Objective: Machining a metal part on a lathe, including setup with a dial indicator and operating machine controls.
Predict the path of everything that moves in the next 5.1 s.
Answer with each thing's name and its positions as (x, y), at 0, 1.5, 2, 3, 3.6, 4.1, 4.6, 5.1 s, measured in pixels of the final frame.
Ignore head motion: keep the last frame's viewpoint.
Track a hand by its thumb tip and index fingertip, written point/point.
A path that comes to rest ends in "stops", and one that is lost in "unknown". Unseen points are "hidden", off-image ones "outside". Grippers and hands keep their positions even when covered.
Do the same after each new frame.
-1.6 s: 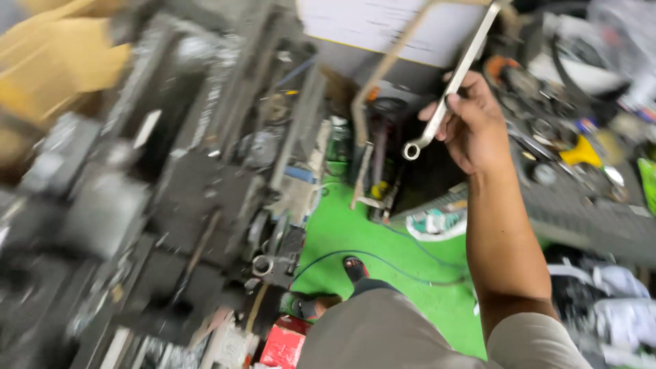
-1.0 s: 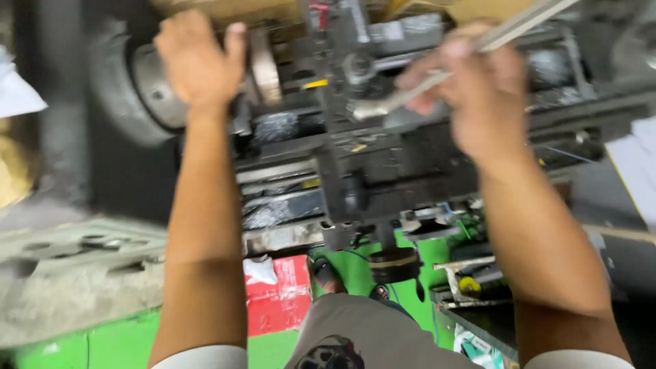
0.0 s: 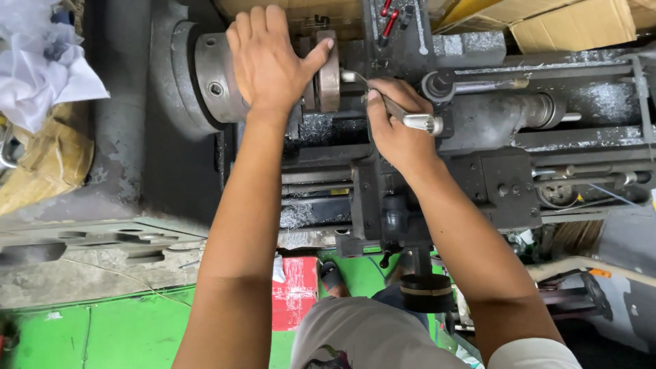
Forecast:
silver offset ring wrench: (392, 105) (386, 111) (374, 126) (379, 116) (383, 46) (381, 28) (385, 106) (378, 116)
left hand: (330, 38)/(280, 33) (331, 39)/(280, 33) (330, 40)/(279, 34) (331, 40)/(279, 32) (327, 43)/(278, 31) (284, 18)/(278, 30) (284, 11)/(278, 17) (279, 9)/(279, 16)
right hand: (374, 93)/(368, 85) (370, 98)/(366, 89) (359, 129)/(359, 108) (367, 102)/(360, 96) (361, 50)/(363, 65) (363, 29)/(366, 50) (364, 87)/(368, 102) (359, 100)/(357, 98)

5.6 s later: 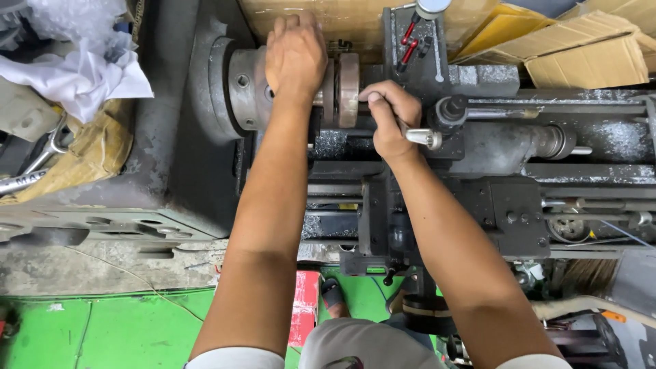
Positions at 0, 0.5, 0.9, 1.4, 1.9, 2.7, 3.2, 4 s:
silver offset ring wrench: (398, 121) (404, 90) (405, 45) (389, 42) (520, 22) (498, 37) (465, 45) (454, 47)
left hand: (312, 30)/(312, 30) (307, 31)/(310, 28) (314, 28)/(311, 25) (319, 28)/(314, 31) (309, 34)/(309, 23) (296, 202)/(287, 194) outside/(270, 9) outside
right hand: (373, 96)/(361, 98) (378, 73)/(369, 89) (377, 40)/(372, 58) (376, 19)/(373, 29) outside/(490, 11) (484, 9)/(475, 35) (456, 20)/(464, 29) (446, 29)/(456, 24)

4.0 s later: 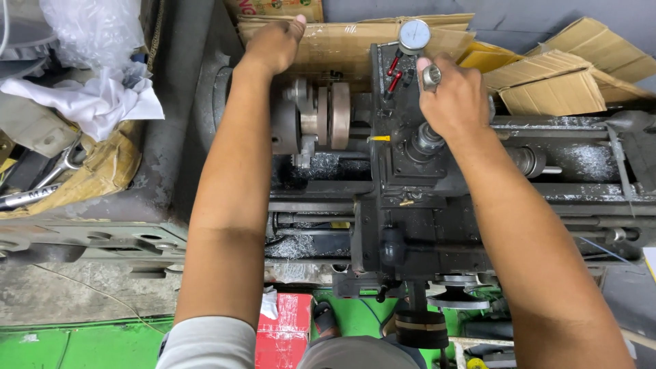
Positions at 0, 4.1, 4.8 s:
left hand: (303, 14)/(293, 32) (312, 58)/(305, 53) (355, 317)/(352, 320)
right hand: (424, 65)/(434, 61) outside (430, 313)/(419, 309)

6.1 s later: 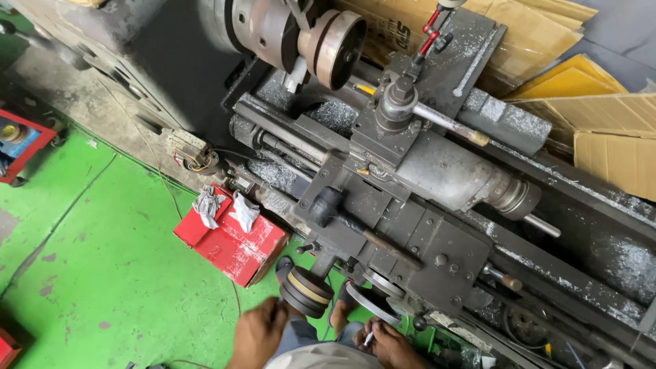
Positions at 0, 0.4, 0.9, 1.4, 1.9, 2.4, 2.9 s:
black cross-slide handwheel with brass band: (306, 291) (302, 292) (298, 284) (290, 280) (284, 275) stops
silver carriage handwheel: (373, 303) (368, 304) (366, 299) (358, 296) (353, 291) stops
left hand: (287, 313)/(283, 318) (286, 302)/(282, 302) (282, 306)/(276, 323) (290, 316)/(288, 308) (287, 313)/(287, 307) (287, 312)/(272, 323) (286, 317)/(270, 324)
right hand: (375, 322)/(370, 331) (337, 289)/(329, 300) (335, 302)/(333, 304) (348, 317)/(339, 318) (354, 310)/(352, 320) (353, 320)/(345, 317) (343, 318)/(335, 320)

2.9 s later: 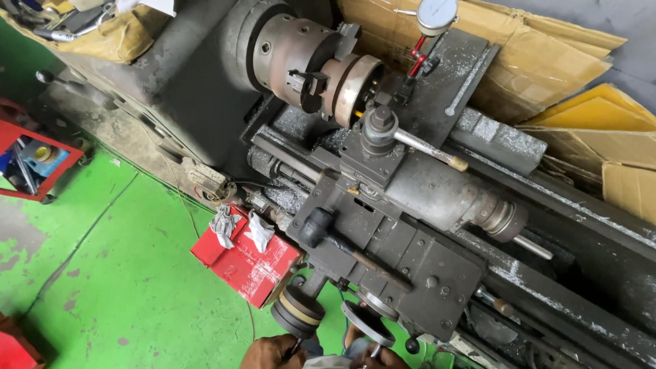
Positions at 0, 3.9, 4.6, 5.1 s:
silver carriage handwheel: (367, 323) (366, 339) (368, 328) (372, 329)
left hand: (302, 355)/(285, 362) (316, 327)/(278, 290) (304, 343)/(301, 332) (379, 344)/(349, 303)
right hand: (360, 355)/(351, 357) (376, 361)/(391, 346) outside (366, 355)/outside

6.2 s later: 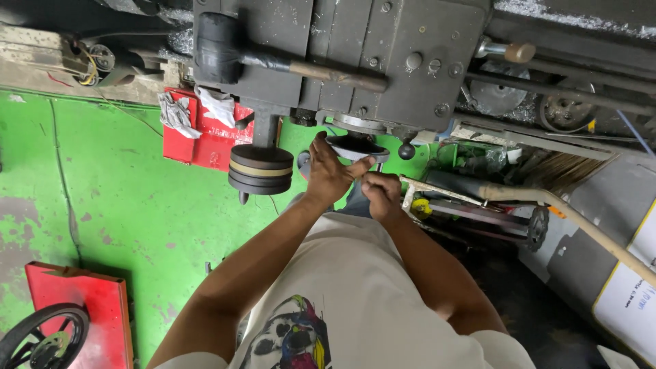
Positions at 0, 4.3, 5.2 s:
black cross-slide handwheel with brass band: (260, 170) (265, 160) (242, 178)
silver carriage handwheel: (357, 149) (330, 137) (330, 137)
left hand: (370, 162)/(324, 132) (294, 178)/(219, 141) outside

